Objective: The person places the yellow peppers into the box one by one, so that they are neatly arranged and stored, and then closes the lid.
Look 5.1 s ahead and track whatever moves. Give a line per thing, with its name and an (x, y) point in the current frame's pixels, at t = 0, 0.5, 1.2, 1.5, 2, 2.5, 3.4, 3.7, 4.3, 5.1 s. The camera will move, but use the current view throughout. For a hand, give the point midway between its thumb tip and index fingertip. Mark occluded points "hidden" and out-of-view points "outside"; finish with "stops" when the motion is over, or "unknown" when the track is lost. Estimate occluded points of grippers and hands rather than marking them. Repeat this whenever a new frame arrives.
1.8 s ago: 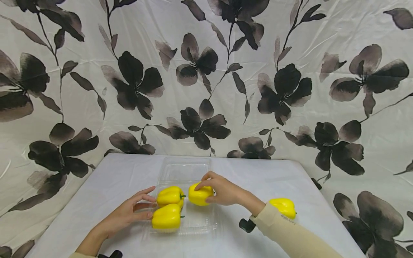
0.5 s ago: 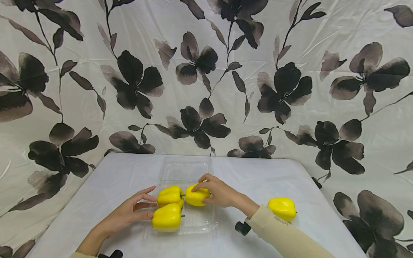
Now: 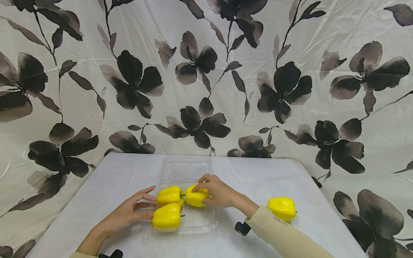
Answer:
right hand: (192, 196) (192, 198) (192, 198) (192, 198) (197, 196) (223, 193) (266, 201) (268, 205) stops

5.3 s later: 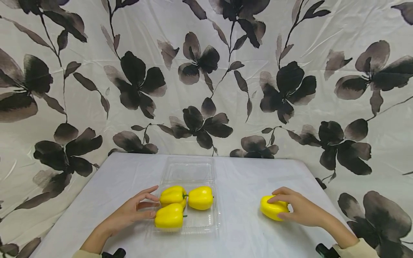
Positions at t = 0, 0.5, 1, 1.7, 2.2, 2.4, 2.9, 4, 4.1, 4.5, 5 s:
yellow bell pepper: (274, 208) (254, 204) (236, 201) (217, 201) (205, 206) (202, 208) (200, 211) (199, 215) stops
right hand: (265, 208) (245, 204) (228, 201) (209, 202) (198, 207) (195, 209) (193, 212) (191, 217) (191, 218) (191, 220) (194, 217)

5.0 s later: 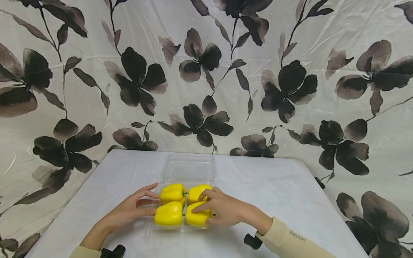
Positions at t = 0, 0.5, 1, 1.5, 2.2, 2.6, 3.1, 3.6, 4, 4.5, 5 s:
right hand: (194, 215) (195, 217) (195, 216) (196, 216) (203, 200) (204, 179) (206, 166) (209, 165) (209, 165) (208, 164) (208, 159)

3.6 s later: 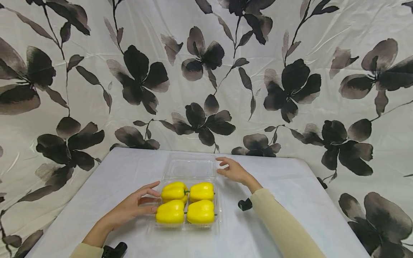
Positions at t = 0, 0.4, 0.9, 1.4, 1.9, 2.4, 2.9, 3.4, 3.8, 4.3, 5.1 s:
right hand: (211, 165) (210, 164) (210, 163) (210, 159) (210, 156) (213, 155) (215, 152) (215, 158) (215, 163) (216, 173) (217, 185)

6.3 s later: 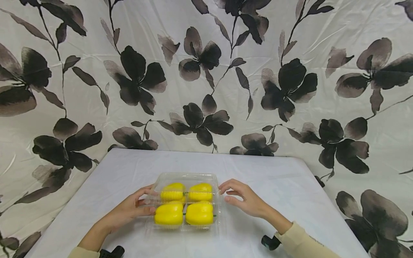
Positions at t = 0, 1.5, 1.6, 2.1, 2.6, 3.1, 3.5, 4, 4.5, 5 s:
right hand: (216, 193) (211, 198) (211, 199) (211, 202) stops

